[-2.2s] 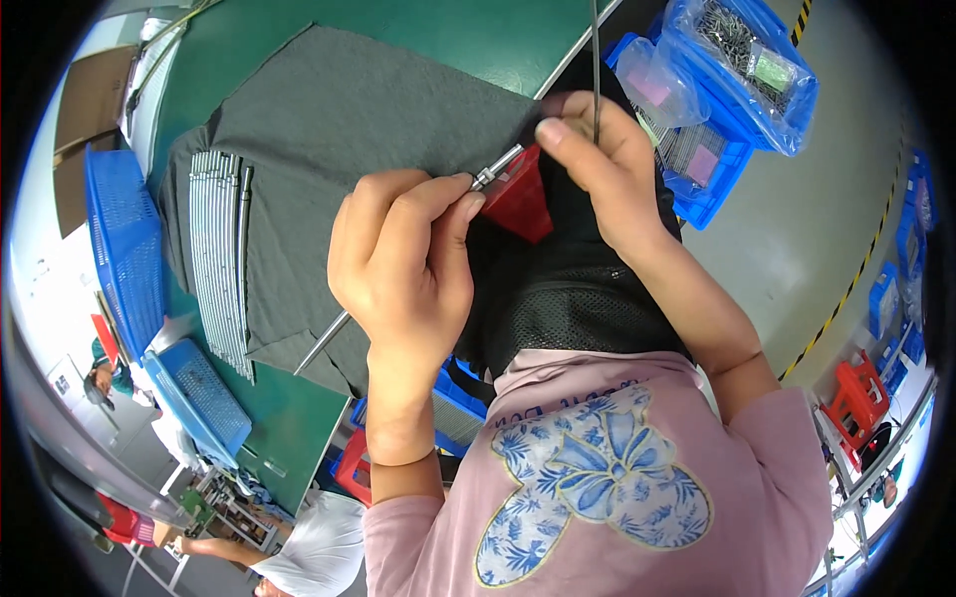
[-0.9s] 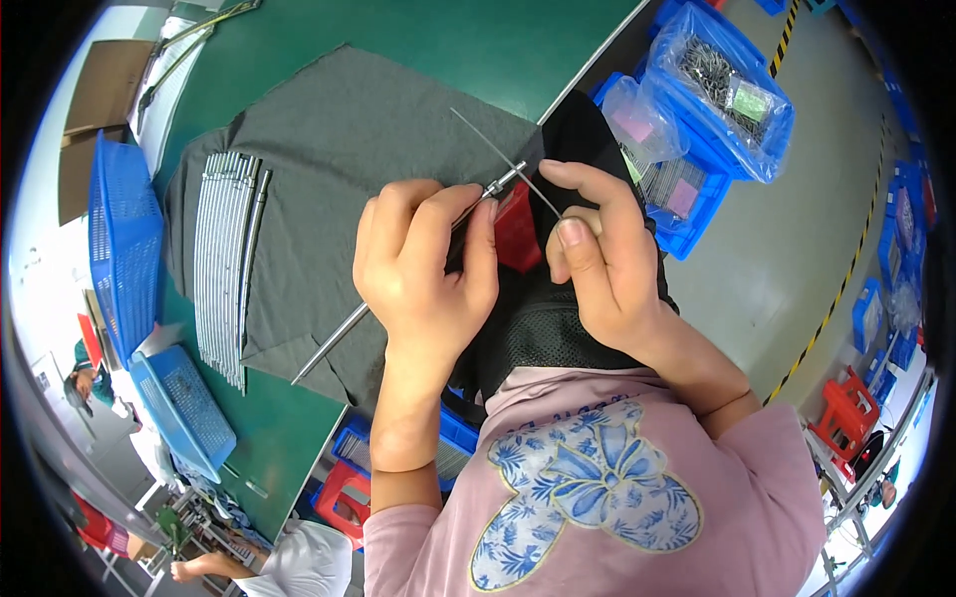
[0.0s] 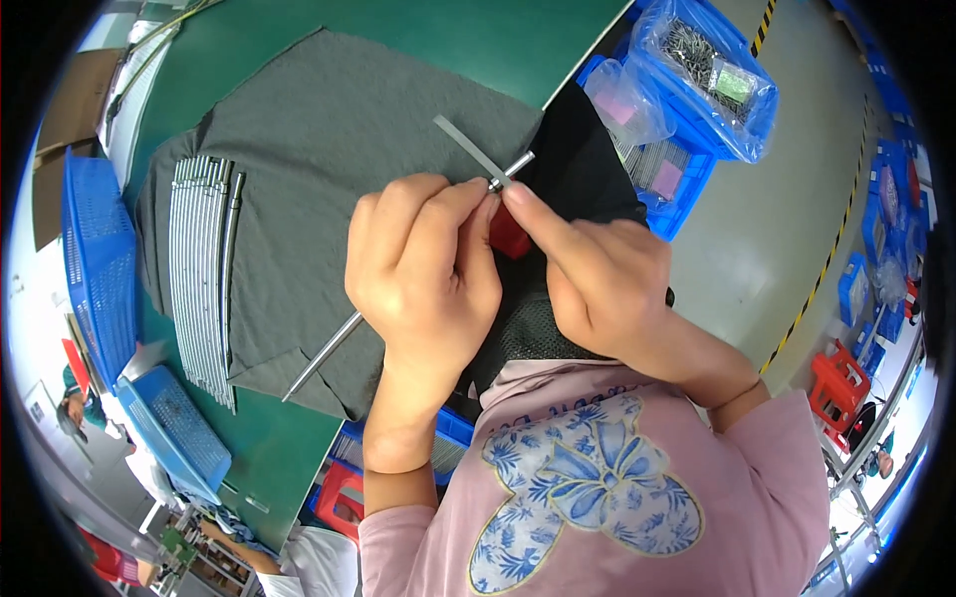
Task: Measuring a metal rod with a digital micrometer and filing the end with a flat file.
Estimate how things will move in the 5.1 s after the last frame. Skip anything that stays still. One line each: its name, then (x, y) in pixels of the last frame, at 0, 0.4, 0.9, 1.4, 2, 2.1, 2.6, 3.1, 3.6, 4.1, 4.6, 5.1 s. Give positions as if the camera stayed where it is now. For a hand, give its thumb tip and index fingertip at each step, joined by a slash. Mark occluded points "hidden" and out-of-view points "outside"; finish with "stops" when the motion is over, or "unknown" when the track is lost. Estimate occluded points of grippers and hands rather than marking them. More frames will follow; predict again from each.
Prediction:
long steel rod with collar: (406, 269) (406, 268) (408, 268) (410, 265) (402, 264) (401, 266) (401, 270) (375, 298) (258, 512) (315, 350) (391, 280) (387, 283)
thin flat metal file: (485, 161) (531, 215) (491, 172) (468, 156) (557, 95) (569, 88) (616, 76) (524, 100) (438, 187) (505, 139) (512, 103) (494, 202)
left hand: (478, 200)/(476, 192) (483, 203)/(477, 192) (481, 206)/(475, 196) (477, 207)/(474, 197) (471, 209)/(464, 198) (468, 210)/(461, 199) (470, 202)/(470, 196) (465, 220)/(449, 216) outside/(176, 596) (191, 442)/(189, 423) (383, 303)/(357, 286) (474, 221)/(467, 211)
right hand: (574, 251)/(526, 199) (583, 269)/(545, 224) (573, 261)/(529, 213) (561, 246)/(517, 198) (530, 150)/(535, 158) (519, 159)/(536, 172) (573, 135)/(589, 135) (528, 163)/(517, 169) (446, 244)/(433, 298) (496, 199)/(495, 246) (509, 163)/(515, 207) (546, 234)/(542, 247)

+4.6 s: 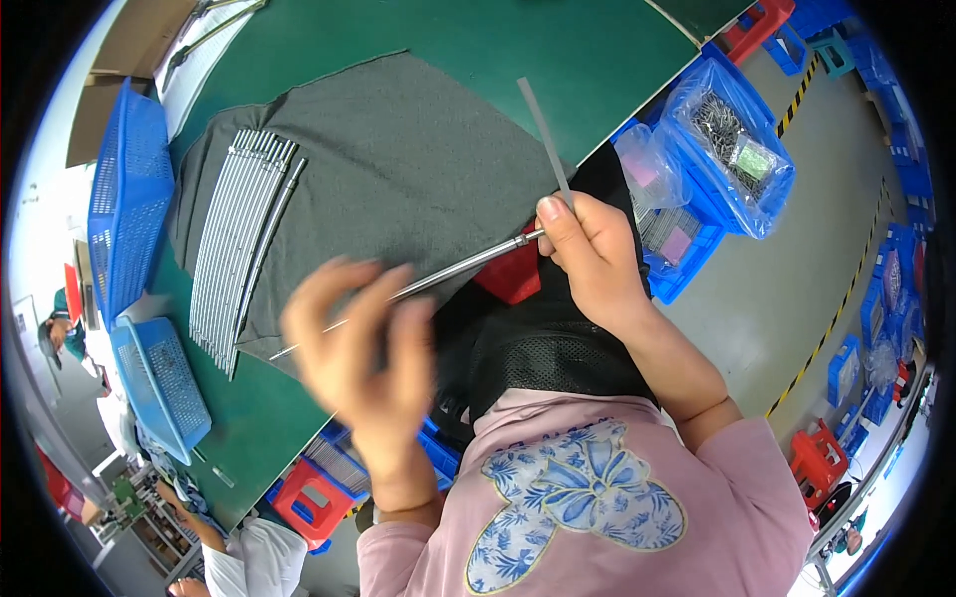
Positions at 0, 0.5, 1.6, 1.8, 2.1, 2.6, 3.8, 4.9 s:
thin flat metal file: (551, 152) (519, 237) (527, 220) (544, 255) (545, 257) (520, 204) (542, 248) (552, 253)
left hand: (405, 305)/(387, 284) (500, 249)/(497, 239) (503, 244)/(503, 236) (504, 247)/(504, 240) stops
right hand: (539, 205)/(537, 244) (560, 273)/(554, 284) (563, 296)/(544, 253) (580, 310)/(557, 271) (574, 306)/(550, 268) (562, 300)/(542, 250) (551, 294)/(536, 263) (574, 316)/(552, 273)

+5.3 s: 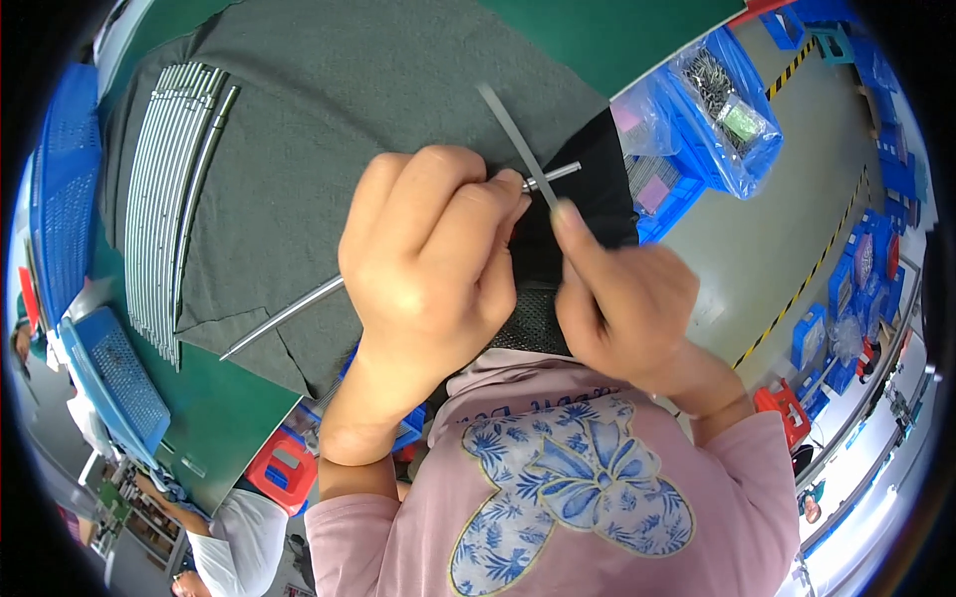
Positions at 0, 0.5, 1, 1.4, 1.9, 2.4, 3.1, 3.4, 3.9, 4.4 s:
thin flat metal file: (530, 160) (552, 212) (537, 188) (526, 166) (533, 175) (544, 191) (524, 154) (517, 143) (525, 169) (529, 196)
right hand: (581, 264)/(562, 203) (590, 294)/(574, 242) (559, 268)/(545, 219) (551, 231)/(538, 194) (546, 235)/(537, 200) (571, 265)/(551, 215) (589, 267)/(559, 201) (574, 255)/(542, 193) (549, 236)/(533, 197) (553, 241)/(549, 212)

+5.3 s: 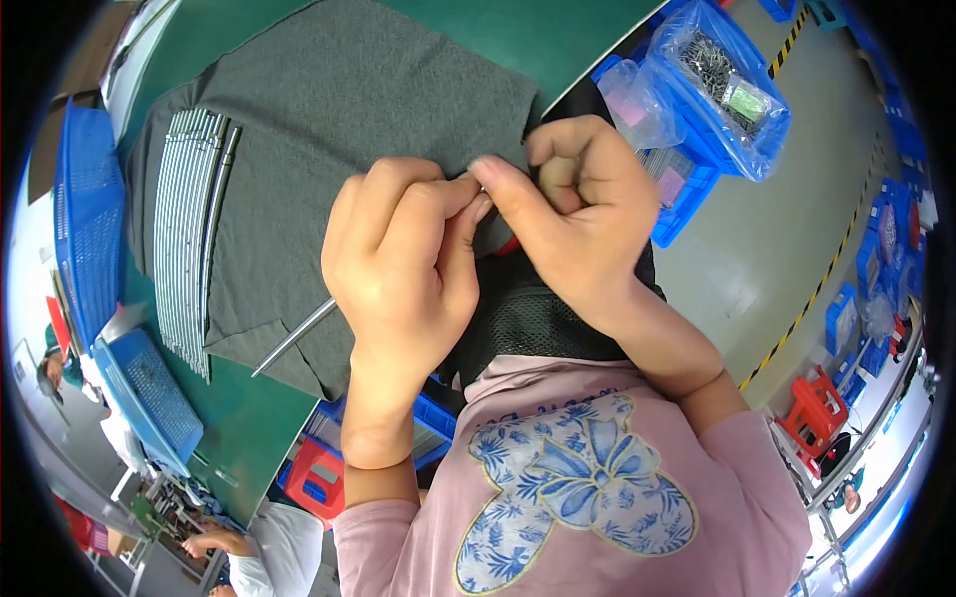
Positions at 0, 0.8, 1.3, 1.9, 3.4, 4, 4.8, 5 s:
thin flat metal file: hidden (536, 140) (536, 100) (504, 169) (518, 181) (525, 185) (536, 158) (573, 112)
left hand: (473, 197)/(468, 191) (475, 196)/(472, 187) (479, 200)/(474, 188) (477, 199)/(471, 186) (477, 196)/(475, 187) (479, 201)/(477, 187) (493, 204)/(498, 193) (545, 209)/(533, 185)
right hand: (487, 167)/(534, 163) (559, 203)/(534, 220) (535, 171)/(531, 159) (548, 221)/(521, 244) (571, 254)/(541, 208) (560, 251)/(529, 204) (578, 246)/(548, 195) (607, 210)/(591, 169)

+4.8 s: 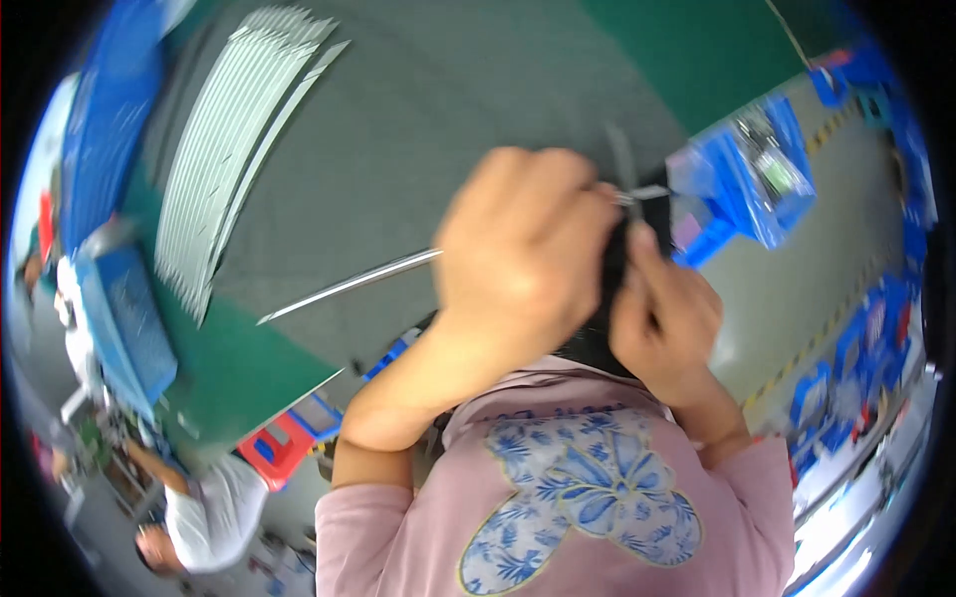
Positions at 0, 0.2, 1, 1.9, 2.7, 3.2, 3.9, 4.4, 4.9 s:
thin flat metal file: (629, 182) (668, 152) (681, 144) (658, 166) (670, 169) (664, 189) (631, 157) (607, 163) (661, 176)
left hand: (588, 212)/(605, 205) (632, 231)/(636, 208) (645, 234)/(633, 211) (613, 220)/(627, 206) (638, 224)/(627, 212) (621, 222)/(626, 198) (593, 218)/(604, 202) (575, 206)/(596, 185) (622, 223)/(622, 204)
right hand: (638, 271)/(635, 220) (668, 246)/(669, 207) (670, 240)/(674, 204) (651, 241)/(657, 204) (658, 238)/(662, 206) (644, 242)/(649, 212) (630, 234)/(636, 197) (606, 236)/(610, 194) (633, 229)/(643, 200)

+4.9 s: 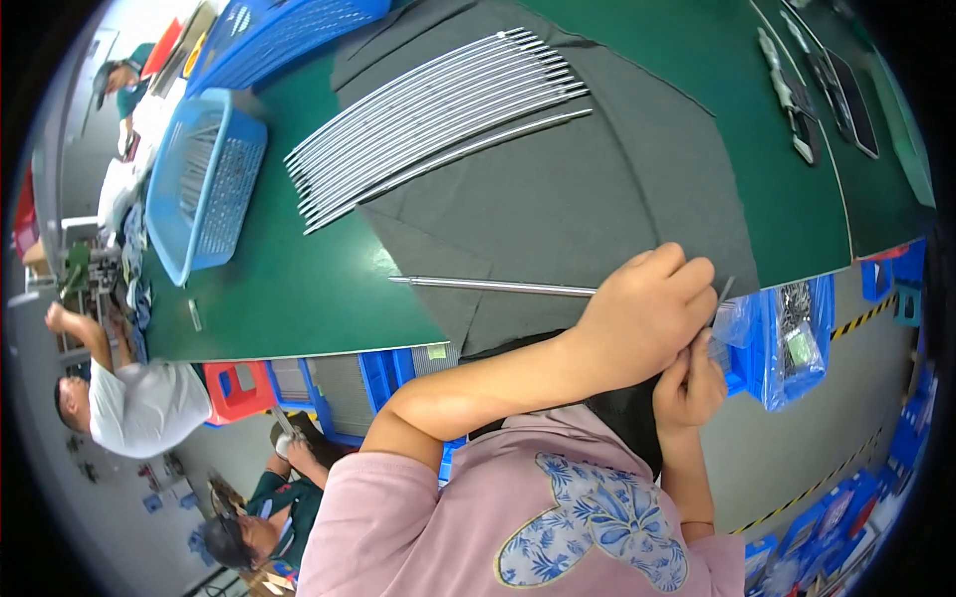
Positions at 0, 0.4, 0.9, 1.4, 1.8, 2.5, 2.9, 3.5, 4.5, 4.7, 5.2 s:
long steel rod with collar: (568, 291) (573, 290) (571, 287) (582, 293) (585, 292) (592, 289) (597, 290) (603, 289) (606, 286) (604, 286) (599, 282)
thin flat metal file: (720, 303) (744, 275) (707, 285) (689, 318) (695, 272) (686, 299) (684, 318) (675, 289) (758, 285) (749, 278) (748, 290)
left hand: (687, 324)/(695, 309) (699, 323)/(696, 310) (674, 306)/(688, 298) (662, 308)/(685, 297) (659, 305)/(682, 293) (657, 302)/(679, 295) (657, 299)/(679, 293) (661, 293)/(677, 290) stops
right hand: (683, 337)/(702, 316) (694, 329)/(717, 306) (677, 328)/(698, 300) (671, 349)/(690, 317) (675, 346)/(694, 309) (674, 381)/(694, 333) (667, 381)/(689, 336) (660, 344)/(683, 312) (696, 284)/(703, 291) (699, 275)/(711, 288) (706, 299)/(708, 285)

